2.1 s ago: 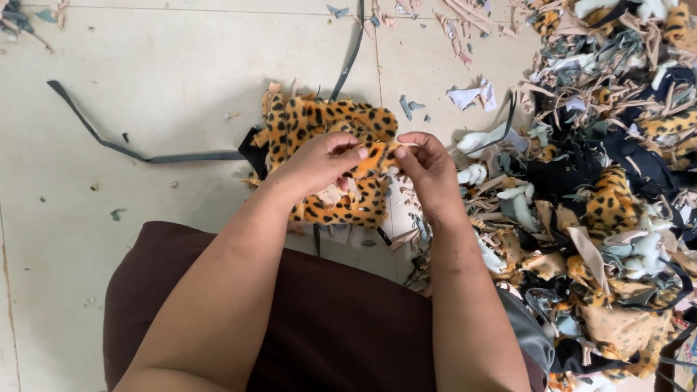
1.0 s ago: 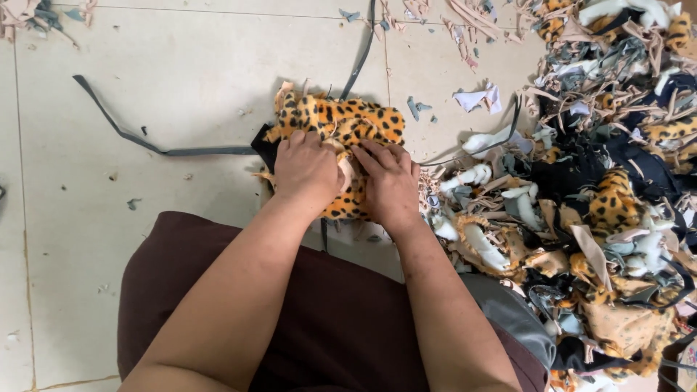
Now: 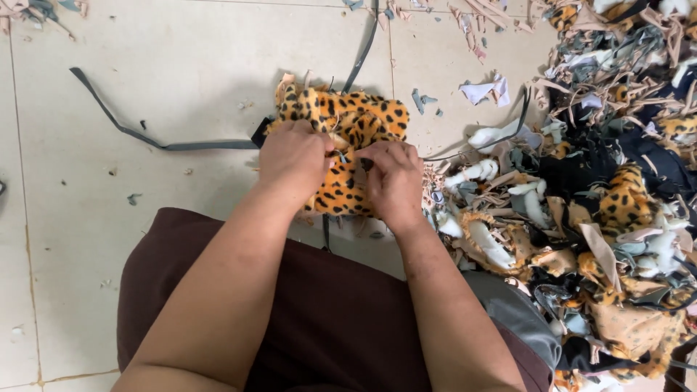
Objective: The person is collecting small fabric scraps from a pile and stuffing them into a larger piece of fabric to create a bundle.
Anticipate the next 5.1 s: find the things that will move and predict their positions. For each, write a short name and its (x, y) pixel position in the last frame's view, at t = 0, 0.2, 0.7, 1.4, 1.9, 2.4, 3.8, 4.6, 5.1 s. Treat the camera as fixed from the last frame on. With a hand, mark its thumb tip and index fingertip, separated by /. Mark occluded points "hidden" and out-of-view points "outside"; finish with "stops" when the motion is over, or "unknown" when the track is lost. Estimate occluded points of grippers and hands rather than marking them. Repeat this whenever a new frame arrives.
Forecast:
leopard-print scrap with large spots: (625, 200) (625, 200) (625, 200) (625, 200) (625, 200) (635, 224) (493, 219) (345, 143) (339, 133)
left hand: (328, 158)/(325, 156) (338, 165)/(336, 168) (345, 129)/(334, 97) (345, 140)/(334, 105) (491, 221)/(505, 202) (638, 237)/(610, 208) (488, 226)/(476, 227) (315, 136)/(311, 123) (295, 133)/(295, 110)
right hand: (379, 166)/(357, 155) (365, 169)/(354, 161) (344, 158)/(349, 124) (339, 170)/(344, 133) (501, 253)/(500, 224) (612, 287)/(625, 269) (561, 230)/(526, 186) (374, 164)/(381, 156) (380, 158)/(383, 154)

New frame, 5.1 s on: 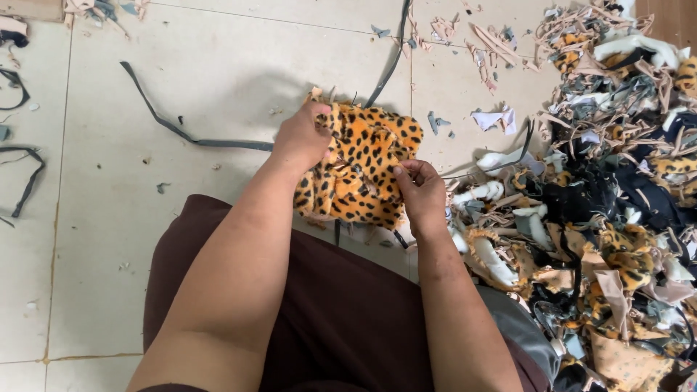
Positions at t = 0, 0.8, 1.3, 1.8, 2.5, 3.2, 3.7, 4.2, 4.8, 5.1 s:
ragged leopard-print scrap: hidden hidden hidden hidden outside (463, 243) (343, 169) (340, 130) hidden hidden
left hand: (328, 137)/(329, 117) (365, 153)/(372, 128) (368, 155)/(365, 131) (405, 169)/(408, 130) (592, 276)/(604, 268) (466, 244)/(472, 214) (328, 160)/(314, 139) (310, 128)/(309, 113) (430, 186)/(444, 175) (546, 245)/(572, 241)
right hand: (400, 168)/(402, 165) (363, 177)/(369, 146) (357, 179)/(364, 154) (408, 194)/(416, 162) outside (502, 223)/(492, 202) (361, 178)/(364, 176) (377, 131)/(372, 121) (451, 200)/(445, 184) (564, 252)/(572, 247)

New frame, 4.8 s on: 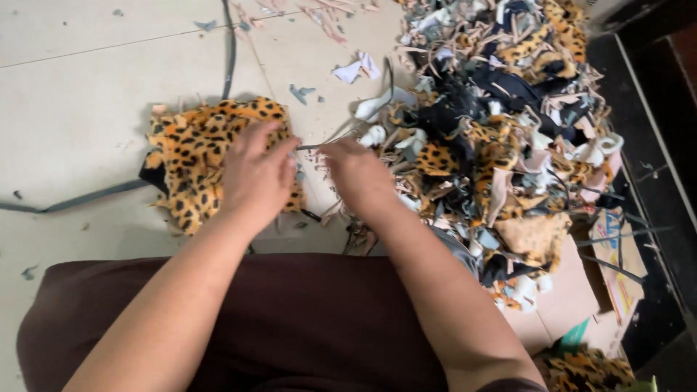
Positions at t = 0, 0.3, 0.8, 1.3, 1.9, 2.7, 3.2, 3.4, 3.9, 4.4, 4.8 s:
notched leopard-print scrap: (438, 160) (440, 169) (545, 142) (461, 144) (409, 160) (207, 188) (211, 190) hidden hidden hidden hidden
left hand: (291, 157)/(300, 141) (418, 167)/(439, 153) (464, 152)/(475, 146) (446, 122)/(462, 121) (395, 158)/(385, 153) (184, 192)/(168, 179) (160, 183)/(147, 167) (215, 170)/(211, 139) (242, 169)/(213, 134) (448, 236)/(460, 202) (556, 341)/(560, 330)
right hand: (328, 162)/(316, 150) (445, 166)/(451, 159) (588, 157)/(583, 163) (542, 155)/(472, 170) (442, 155)/(450, 154) (226, 172)/(237, 159) (258, 156)/(244, 143) (228, 182)/(226, 152) (243, 192)/(234, 153) (469, 272)/(461, 243) (568, 330)/(587, 330)

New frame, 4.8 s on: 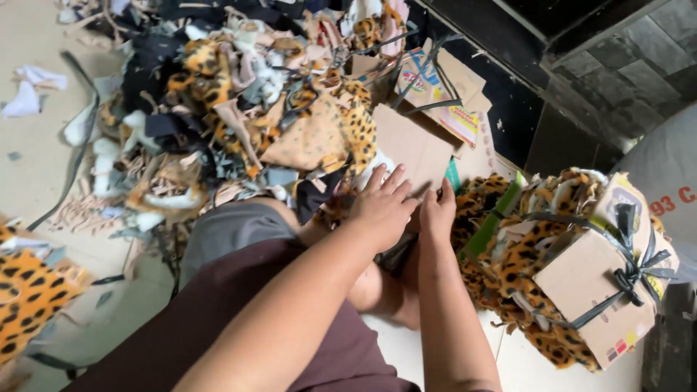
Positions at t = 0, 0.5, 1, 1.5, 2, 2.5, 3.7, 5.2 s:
Roma cardboard sheet: (412, 158) (412, 172) (458, 132) (90, 185) outside outside outside outside
large beige-backed spotted fabric piece: (314, 136) (314, 136) (314, 136) (314, 136) (314, 136) (314, 136) (308, 134) outside
left hand: (410, 218)/(413, 203) (363, 188)/(361, 166) (407, 195)/(413, 154) outside/(40, 218) outside outside (215, 205)/(226, 181) outside
right hand: (430, 192)/(448, 178) (438, 181)/(454, 181) (465, 176)/(470, 167) (178, 201)/(151, 143) outside outside (318, 149)/(316, 133) outside

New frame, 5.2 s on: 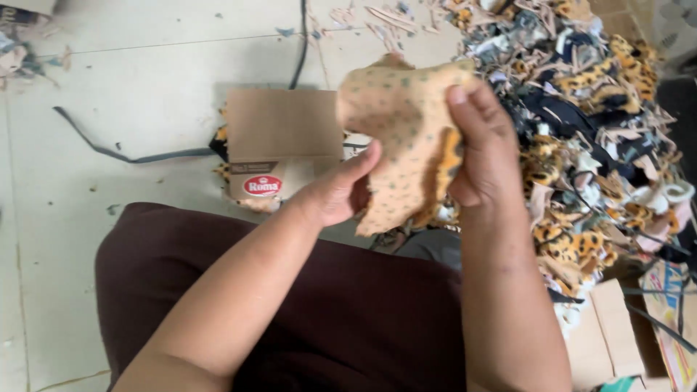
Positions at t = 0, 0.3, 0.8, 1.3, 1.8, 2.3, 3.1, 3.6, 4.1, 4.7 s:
large beige-backed spotted fabric piece: (405, 142) (296, 88) (277, 88) (281, 107) (316, 99) (285, 125) (284, 126) (278, 120) stops
left hand: (375, 149)/(424, 159) (266, 75)/(300, 73) (262, 89)/(294, 91) (285, 102)/(310, 100) (304, 117)/(319, 109) (229, 112)/(233, 120) (237, 126)/(214, 112) (285, 136)/(274, 112) (324, 128)/(307, 92) (544, 243)/(574, 228)
right hand: (448, 93)/(451, 92) (381, 89)/(374, 87) (300, 93)/(303, 96) (325, 111)/(324, 117) (353, 101)/(347, 98) (336, 117)/(337, 119) (333, 103)/(340, 108) (290, 138)/(294, 113) (339, 180)/(341, 143) (579, 256)/(587, 236)

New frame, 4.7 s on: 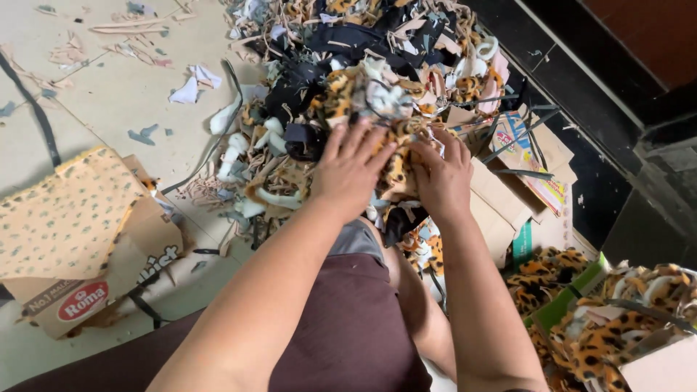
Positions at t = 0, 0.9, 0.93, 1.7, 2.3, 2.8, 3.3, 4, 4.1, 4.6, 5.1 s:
small beige-backed spotted fabric piece: hidden (411, 157) (417, 155) (92, 263) (91, 255) (98, 258) (103, 252) (117, 246) stops
bunch of mixed fabric scraps: hidden hidden hidden (377, 131) (377, 131) (377, 131) (377, 131) (368, 116) (366, 121) (351, 71) (314, 67)
crumpled leopard-print scrap: hidden hidden hidden hidden hidden hidden hidden hidden hidden (425, 167) (419, 151)
left hand: (377, 177)/(393, 147) (370, 185)/(375, 160) (372, 187)/(372, 157) (104, 276)/(55, 234) (38, 269)/(29, 268) (48, 294)/(67, 305) (97, 273)/(94, 270) (356, 166)/(342, 119) (338, 144)/(337, 126) (329, 58)/(313, 14) (391, 157)/(405, 140)
right hand: (418, 166)/(412, 145) (426, 150)/(428, 135) (433, 148)/(432, 131) (79, 258)/(105, 242) (121, 225)/(128, 210) (127, 228)/(136, 211) (139, 241)/(137, 225) (373, 161)/(400, 135) (371, 158)/(390, 126) (378, 67)/(395, 32) (420, 158)/(430, 142)

